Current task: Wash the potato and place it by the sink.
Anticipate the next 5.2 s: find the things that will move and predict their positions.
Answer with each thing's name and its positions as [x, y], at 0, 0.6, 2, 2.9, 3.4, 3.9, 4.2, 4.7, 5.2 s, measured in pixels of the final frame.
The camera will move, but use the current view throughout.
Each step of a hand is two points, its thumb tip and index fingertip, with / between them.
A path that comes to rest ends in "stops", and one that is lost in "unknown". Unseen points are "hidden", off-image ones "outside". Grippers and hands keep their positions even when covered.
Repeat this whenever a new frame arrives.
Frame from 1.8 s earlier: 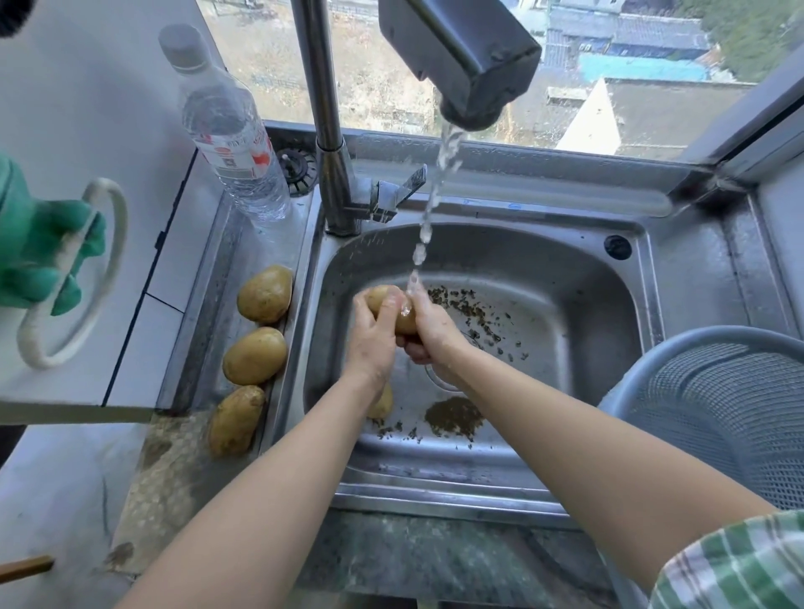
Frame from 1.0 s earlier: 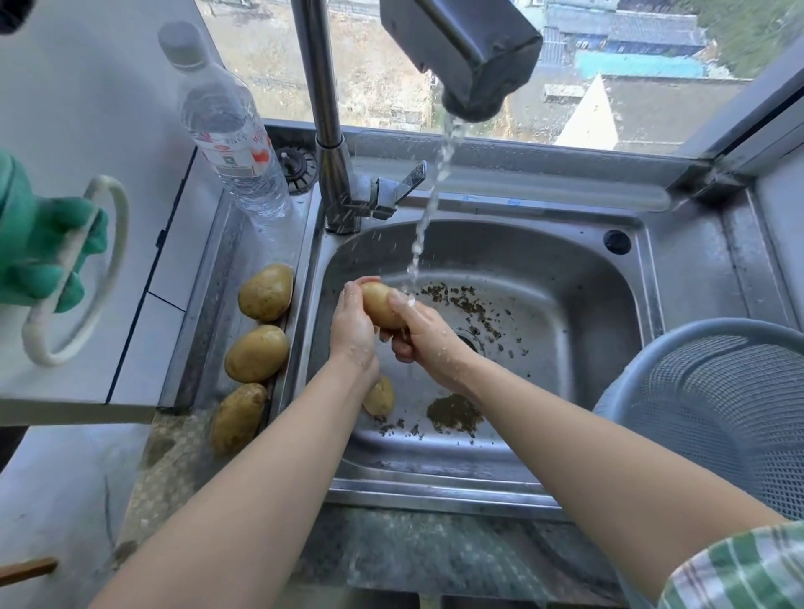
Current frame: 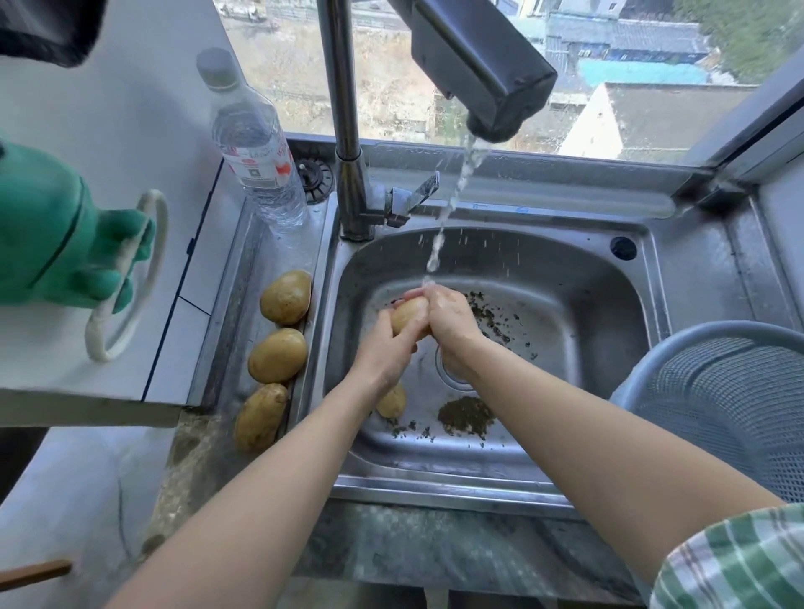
large oval yellow potato: [408, 315] [342, 330] [202, 450] [212, 447] stops
small smooth yellow potato: [391, 402] [391, 402] [391, 402] [391, 402] [391, 402] [385, 397] [407, 381] [380, 311] [360, 292]
left hand: [426, 306]/[416, 316] [365, 328]/[325, 313] [228, 439]/[174, 463] [335, 351]/[337, 333] [366, 334]/[365, 321] [367, 336]/[371, 323] [375, 339]/[382, 335] [390, 300]/[376, 313] [358, 273]/[346, 296]
right hand: [428, 289]/[405, 302] [410, 327]/[386, 310] [409, 307]/[379, 322] [407, 261]/[378, 277] [394, 330]/[396, 334] [381, 408]/[388, 373] [393, 393]/[415, 366] [425, 297]/[407, 283] [409, 273]/[394, 266]

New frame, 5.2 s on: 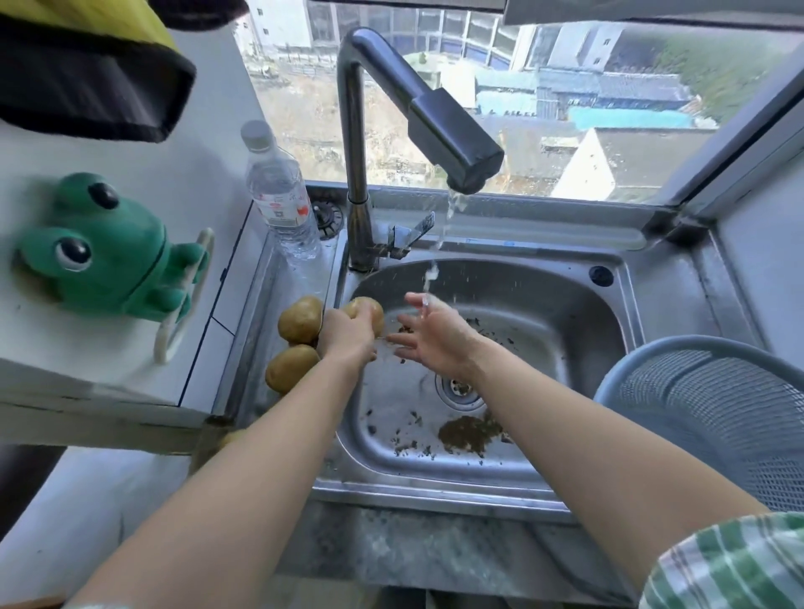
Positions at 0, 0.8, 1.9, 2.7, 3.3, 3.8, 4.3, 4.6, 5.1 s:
small smooth yellow potato: [366, 314] [415, 326] [422, 335] [411, 329] [417, 316] [417, 326] [420, 325] [414, 325] [400, 321]
left hand: [364, 298]/[353, 319] [420, 294]/[418, 340] [410, 306]/[426, 320] [386, 297]/[403, 311] [424, 300]/[415, 307] [392, 302]/[402, 307] [408, 302]/[410, 304] [392, 292]/[410, 302] [404, 302]/[398, 322]
right hand: [409, 296]/[395, 291] [422, 299]/[409, 313] [426, 309]/[415, 355] [422, 321]/[405, 354] [433, 288]/[411, 345] [429, 296]/[411, 320] [434, 301]/[411, 332] [411, 300]/[386, 319] [411, 293]/[397, 326]

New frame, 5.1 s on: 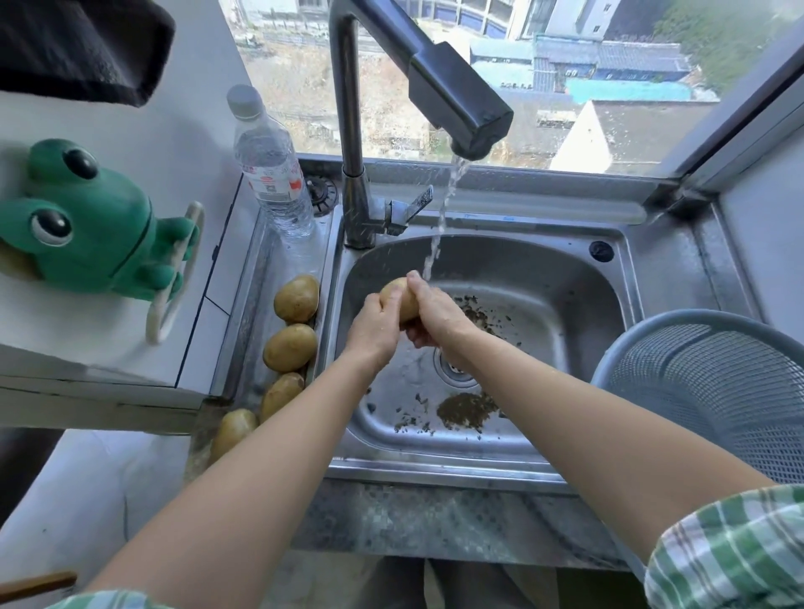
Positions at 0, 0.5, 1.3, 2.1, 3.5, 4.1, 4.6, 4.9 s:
small smooth yellow potato: [400, 299] [379, 309] [401, 323] [246, 416] hidden hidden [282, 413] [282, 413]
long blemished brownish potato: [281, 396] [281, 396] [281, 396] [289, 391] [384, 345] [420, 339] [427, 327] [428, 325]
left hand: [404, 279]/[397, 300] [399, 312]/[375, 290] [428, 339]/[399, 306] [274, 410]/[220, 399] [282, 405]/[245, 375] [323, 369]/[285, 344] [369, 328]/[360, 310] [416, 304]/[402, 294]
right hand: [411, 270]/[397, 304] [388, 288]/[376, 309] [410, 302]/[389, 309] [305, 397]/[273, 371] [369, 325]/[369, 322] [408, 311]/[400, 319] [412, 290]/[404, 314] [434, 296]/[405, 325]

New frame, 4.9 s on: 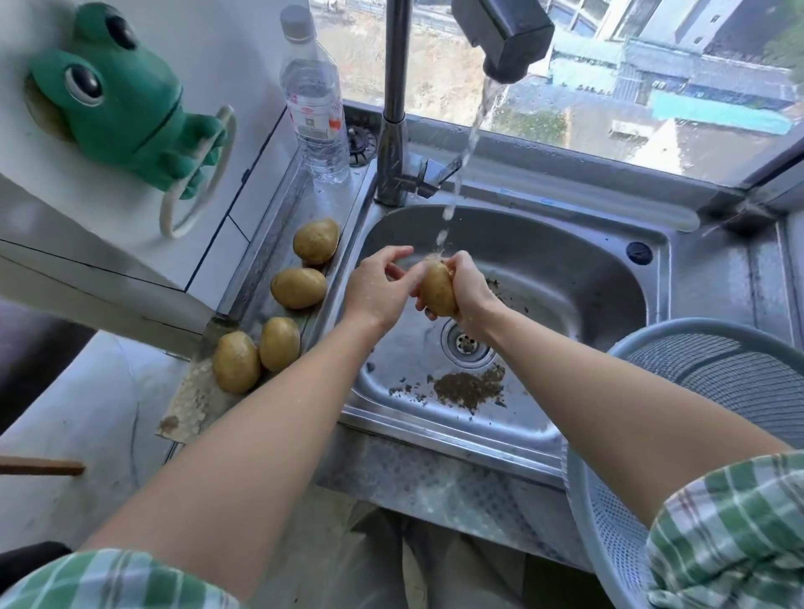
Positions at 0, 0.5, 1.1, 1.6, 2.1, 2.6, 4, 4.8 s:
long blemished brownish potato: [437, 288] [444, 280] [444, 282] [444, 280] [445, 280] [448, 277] [331, 263] [285, 287]
left hand: [428, 261]/[417, 252] [436, 243]/[432, 262] [429, 251]/[429, 267] [430, 255]/[429, 264] [430, 258]/[427, 262] [391, 248]/[394, 271] [354, 269]/[317, 256] [291, 290]/[273, 270]
right hand: [449, 261]/[414, 284] [447, 258]/[437, 266] [447, 254]/[442, 267] [442, 249]/[440, 265] [442, 248]/[445, 266] [447, 243]/[440, 258] [394, 287]/[385, 294] [393, 282]/[376, 284]

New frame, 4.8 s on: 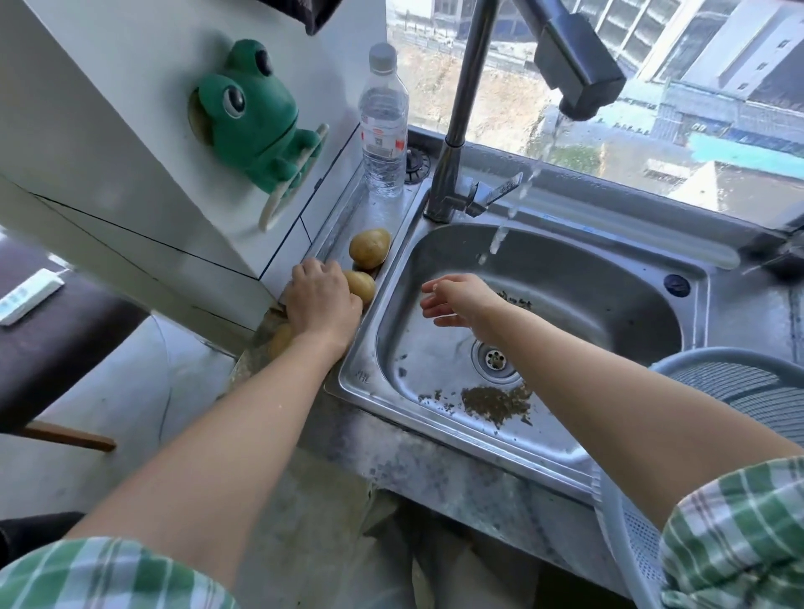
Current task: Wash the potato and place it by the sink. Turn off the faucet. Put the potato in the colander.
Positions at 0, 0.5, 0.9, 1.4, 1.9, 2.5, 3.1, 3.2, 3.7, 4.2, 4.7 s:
long blemished brownish potato: [342, 285] [316, 295] [316, 295] [316, 295] [316, 295] [316, 295] [316, 295] [315, 297] [315, 296] [326, 292] [328, 299]
smooth oval yellow potato: [356, 288] [356, 288] [356, 288] [356, 288] [356, 288] [356, 288] [356, 288] [350, 290] [343, 293] [358, 281] [370, 251]
roundish yellow potato: [369, 247] [369, 247] [369, 247] [369, 247] [369, 247] [369, 247] [369, 247] [365, 250] [357, 252] [369, 245] [402, 248]
chrome faucet lever: [501, 191] [501, 191] [505, 188] [499, 178] [490, 171] [491, 182] stops
left hand: [346, 289]/[331, 269] [438, 252]/[429, 241] [459, 191]/[426, 158] [439, 172]/[434, 184] [440, 176]/[436, 185] [434, 198]/[427, 175] [365, 324]/[309, 284] [366, 339]/[307, 281] [362, 344]/[305, 281] [364, 333]/[317, 275] [371, 332]/[318, 285]
right hand: [439, 290]/[423, 291] [483, 250]/[471, 249] [487, 196]/[489, 202] [488, 183]/[476, 195] [486, 177]/[482, 189] [478, 196]/[504, 190] [362, 319]/[337, 261] [355, 319]/[337, 266] [348, 320]/[334, 270] [362, 308]/[355, 271] [352, 279]/[364, 249]

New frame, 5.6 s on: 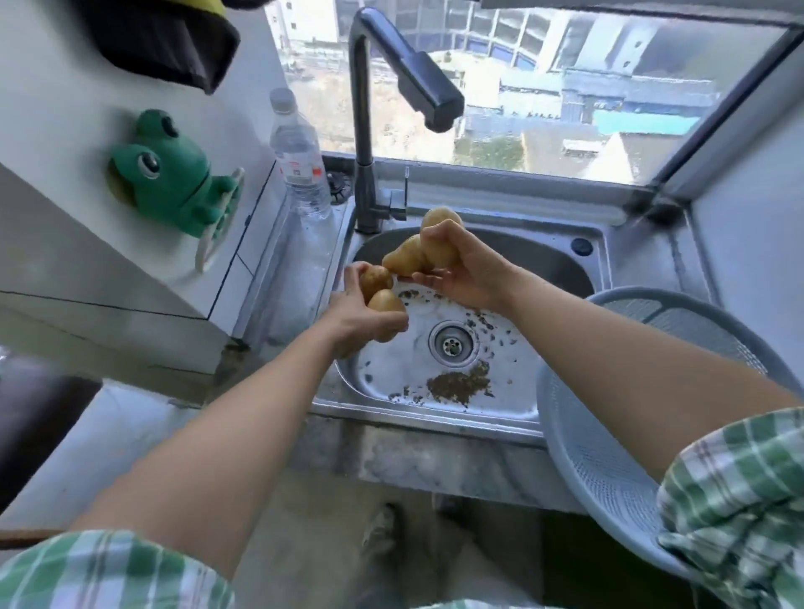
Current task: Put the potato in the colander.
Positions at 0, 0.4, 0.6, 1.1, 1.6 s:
large oval yellow potato: hidden [431, 349] [515, 362] hidden hidden
small smooth yellow potato: [386, 305] [496, 310] [594, 333] [659, 405] hidden
long blemished brownish potato: [374, 281] [491, 278] [599, 302] [676, 382] [652, 400]
smooth oval yellow potato: [440, 239] [609, 264] [725, 316] [685, 420] [651, 455]
roundish yellow potato: [406, 256] [549, 273] [657, 317] [715, 401] [679, 412]
left hand: [410, 320]/[376, 268] [515, 348]/[498, 272] [609, 379]/[601, 290] [662, 441]/[672, 364] [649, 443]/[647, 381]
right hand: [421, 231]/[409, 238] [587, 252]/[568, 259] [700, 305]/[674, 301] [665, 447]/[688, 394] [670, 473]/[657, 406]

